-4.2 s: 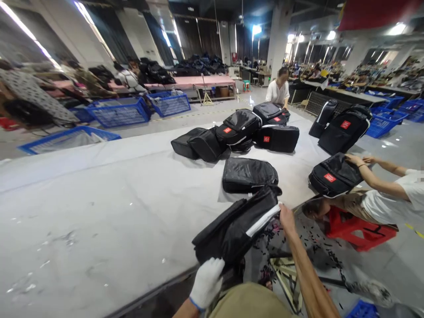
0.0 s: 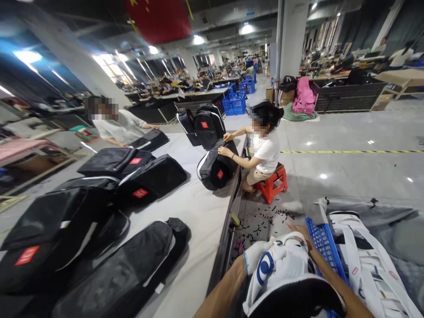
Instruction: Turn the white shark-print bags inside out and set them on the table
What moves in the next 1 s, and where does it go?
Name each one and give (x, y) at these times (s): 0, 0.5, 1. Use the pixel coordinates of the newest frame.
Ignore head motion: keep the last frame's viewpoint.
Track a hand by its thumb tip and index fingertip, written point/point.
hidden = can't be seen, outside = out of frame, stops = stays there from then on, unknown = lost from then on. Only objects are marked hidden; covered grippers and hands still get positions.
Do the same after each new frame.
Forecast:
white shark-print bag with black lining: (286, 278) (282, 287) (276, 266)
left hand: (275, 240)/(275, 239) (275, 238)/(274, 235) (253, 228)/(252, 231)

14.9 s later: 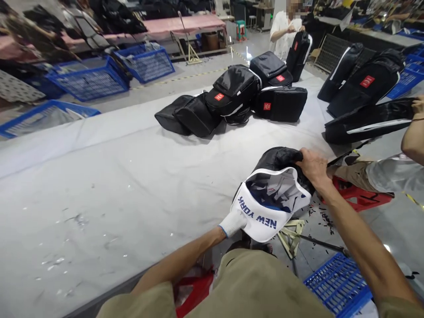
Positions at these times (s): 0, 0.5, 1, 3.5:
white shark-print bag with black lining: (273, 193) (267, 198) (289, 217) (347, 243)
right hand: (294, 157)/(300, 155) (283, 167)/(288, 160) (318, 231)/(321, 218) (397, 261)/(386, 279)

